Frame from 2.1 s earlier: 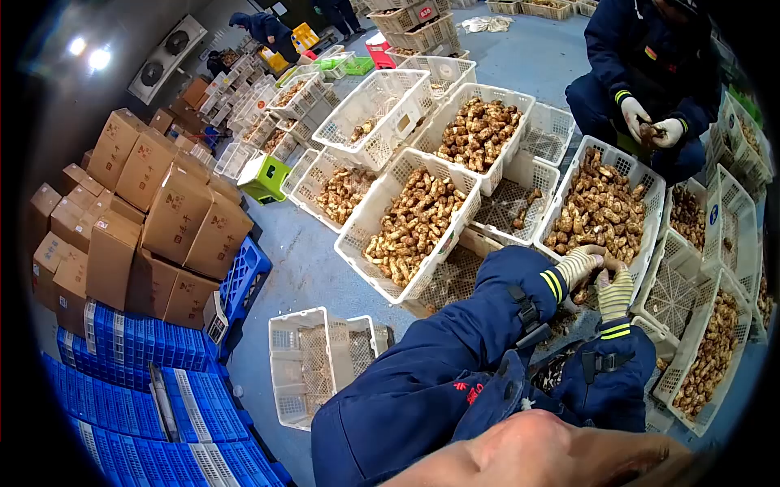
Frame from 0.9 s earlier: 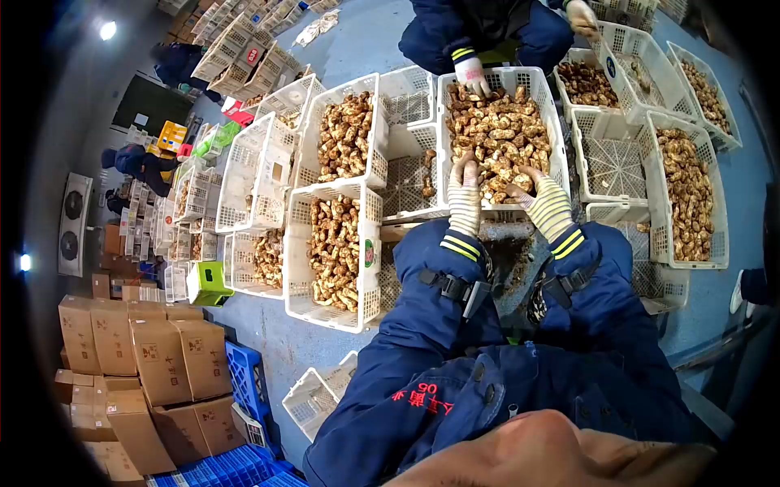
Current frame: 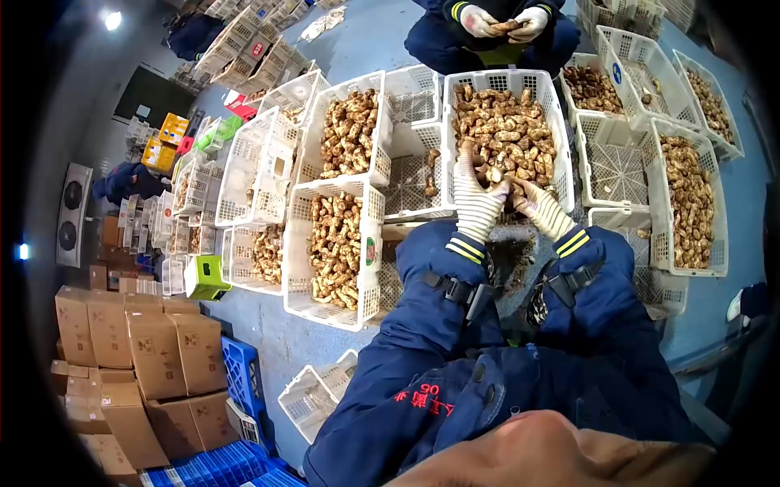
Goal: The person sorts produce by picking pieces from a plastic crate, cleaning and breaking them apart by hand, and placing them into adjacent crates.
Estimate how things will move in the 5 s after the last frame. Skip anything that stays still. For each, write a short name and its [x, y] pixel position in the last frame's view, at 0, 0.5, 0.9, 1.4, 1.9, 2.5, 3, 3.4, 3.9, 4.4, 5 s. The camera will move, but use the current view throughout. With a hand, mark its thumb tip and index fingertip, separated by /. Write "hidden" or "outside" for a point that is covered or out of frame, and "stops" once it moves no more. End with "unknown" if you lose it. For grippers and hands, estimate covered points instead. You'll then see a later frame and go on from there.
large brown-capped mushroom: [497, 179] [403, 138] hidden hidden hidden hidden hidden hidden hidden hidden hidden
left hand: [503, 178]/[474, 144] [400, 140]/[400, 140] [471, 165]/[468, 163] [448, 155]/[448, 150] [436, 145]/[429, 142] [457, 146]/[451, 141] [499, 160]/[498, 151] [478, 144]/[487, 143] [475, 144]/[489, 150] [482, 145]/[488, 145] [405, 243]/[390, 236]
right hand: [512, 200]/[506, 181] [526, 177]/[527, 161] [532, 164]/[531, 154] [544, 149]/[543, 144] [524, 161]/[519, 153] [492, 153]/[493, 146] [507, 142]/[503, 123] [508, 145]/[503, 135] [499, 164]/[491, 140] [504, 154]/[502, 143] [510, 181]/[507, 170]

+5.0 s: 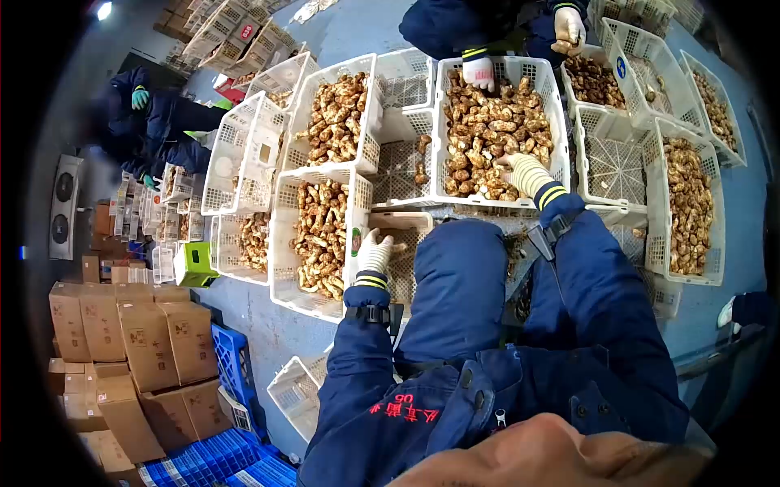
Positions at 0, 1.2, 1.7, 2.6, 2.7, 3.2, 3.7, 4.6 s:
slender tan mushroom: [503, 168] [525, 191] hidden hidden hidden hidden hidden hidden
cream-stemmed mushroom: hidden hidden hidden hidden hidden hidden [516, 174] [554, 138]
left hand: [391, 236]/[376, 229] [521, 198]/[526, 196] [473, 155]/[478, 139] [483, 157]/[466, 142] [483, 157]/[472, 145] [493, 164]/[485, 152] [513, 183]/[514, 149] [478, 159]/[460, 139]
right hand: [503, 175]/[501, 162] [548, 200]/[531, 185] [677, 173]/[658, 152] [597, 126]/[586, 129] [578, 123]/[574, 125] [539, 157]/[539, 158] [527, 177]/[525, 162] [562, 147]/[562, 129]

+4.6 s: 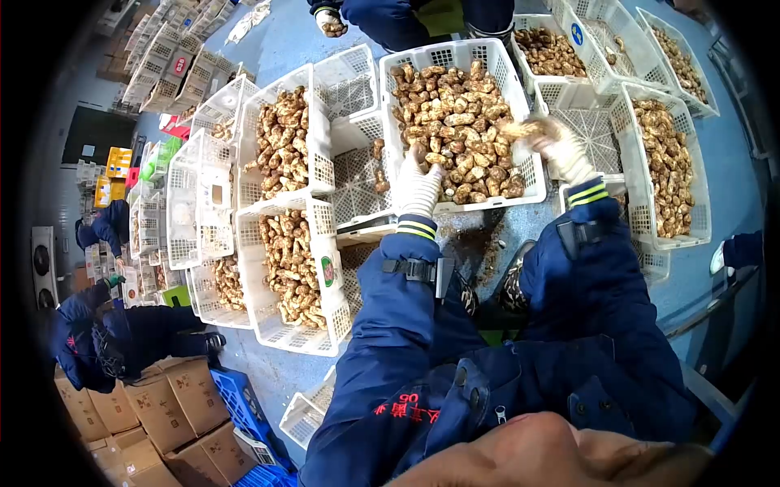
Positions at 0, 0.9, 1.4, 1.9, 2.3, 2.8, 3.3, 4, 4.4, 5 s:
mottled tan mushroom: hidden [448, 133] [442, 151] [439, 146] [441, 149] [442, 155] [324, 158] hidden hidden hidden
small brown mushroom: hidden hidden hidden hidden hidden hidden hidden [416, 162] [412, 148] [437, 154]
left hand: [438, 165]/[416, 145] [438, 169]/[422, 151] [420, 147]/[415, 134] [424, 157]/[420, 135] [422, 147]/[423, 135] [426, 148]/[439, 155] [315, 172]/[330, 161] [381, 155]/[385, 154] [390, 146]/[390, 136] [435, 150]/[428, 133]
right hand: [532, 139]/[527, 117] [451, 140]/[452, 122] [456, 149]/[447, 155] [449, 157]/[448, 133] [446, 160]/[444, 139] [440, 169]/[450, 146] [467, 137]/[465, 122] [415, 154]/[426, 141] [424, 138]/[411, 148] [447, 150]/[439, 162]

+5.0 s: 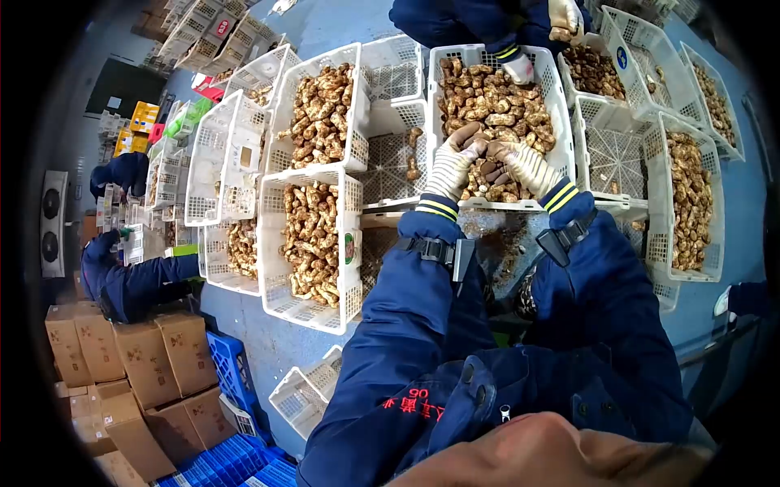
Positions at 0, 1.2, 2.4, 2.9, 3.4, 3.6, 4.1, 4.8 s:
handful of mushroom scraps: hidden hidden hidden hidden hidden [606, 142] [579, 130] [585, 134]
left hand: [482, 144]/[476, 126] [484, 148]/[469, 133] [543, 180]/[529, 163] [552, 182]/[547, 162] stops
right hand: [495, 145]/[483, 156] [512, 144]/[521, 136] [595, 161]/[601, 155] [622, 161]/[627, 154] [611, 147]/[611, 145] [600, 144]/[605, 132] [581, 136]/[580, 125] [583, 137]/[587, 125]

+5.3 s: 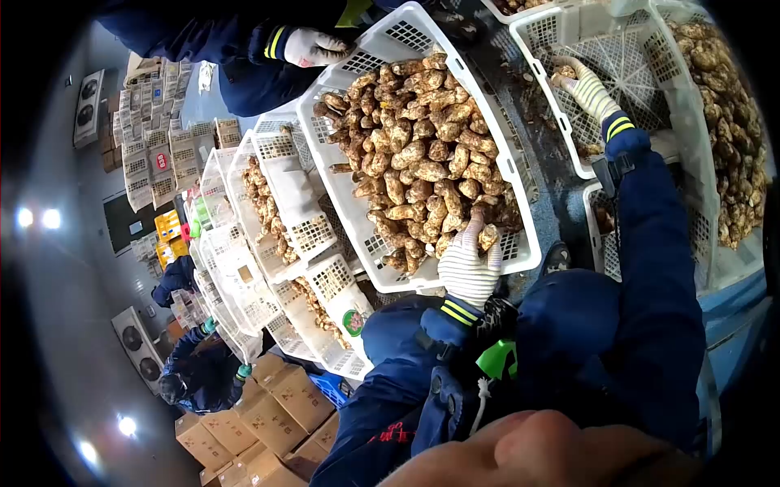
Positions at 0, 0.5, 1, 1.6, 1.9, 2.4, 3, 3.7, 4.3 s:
short pale-tipped mushroom: [487, 237] [487, 238] [492, 289] [409, 385] [400, 407] [329, 361] hidden hidden hidden
handful of mushroom scraps: [562, 75] outside hidden hidden hidden hidden hidden hidden hidden
stout tan mushroom: hidden hidden hidden hidden hidden hidden [457, 186] [359, 349] [252, 299]
left hand: [496, 243]/[479, 213] [499, 247]/[478, 219] [496, 295]/[472, 268] [396, 396]/[371, 345] [376, 424]/[358, 369] [312, 360]/[318, 352] [322, 339]/[328, 328] [332, 361]/[347, 319] [250, 298]/[252, 297]
right hand: [555, 76]/[552, 60] outside [510, 357]/[490, 290] [412, 407]/[412, 366] [401, 425]/[409, 386] [439, 265]/[443, 240] [451, 193]/[468, 174] [357, 367]/[356, 330] [463, 228]/[475, 203]

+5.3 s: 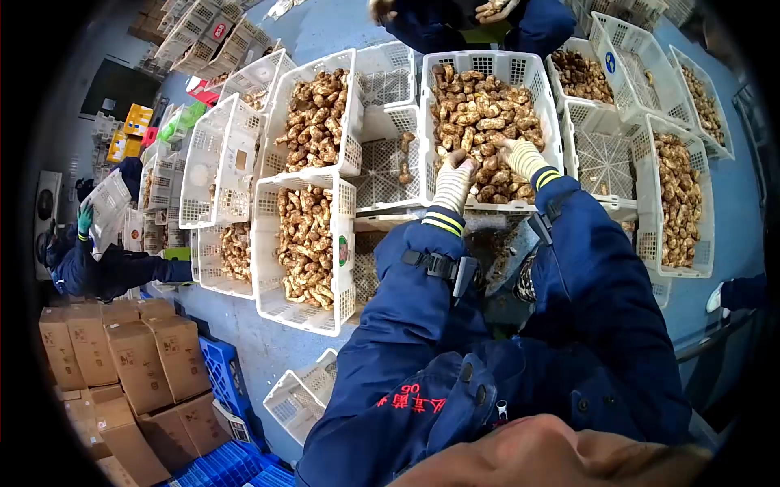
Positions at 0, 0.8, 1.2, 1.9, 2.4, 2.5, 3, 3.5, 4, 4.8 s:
thick brown-capped mushroom: [497, 144] [475, 141] [473, 148] [482, 146] [486, 145] [468, 143] [445, 145] [478, 158] [487, 165] [563, 152]
left hand: [472, 159]/[462, 150] [477, 151]/[464, 131] [461, 146]/[449, 132] [460, 155]/[457, 138] [466, 147]/[478, 142] [472, 150]/[488, 146] [466, 146]/[462, 144] [498, 169]/[500, 159] [488, 161]/[490, 152] [472, 142]/[486, 143]
right hand: [496, 154]/[494, 143] [496, 147]/[485, 120] [480, 156]/[479, 128] [493, 150]/[484, 150] [488, 157]/[490, 129] [485, 168]/[483, 138] [531, 189]/[533, 185] [526, 168]/[508, 144] [507, 169]/[501, 154] [556, 168]/[557, 150]

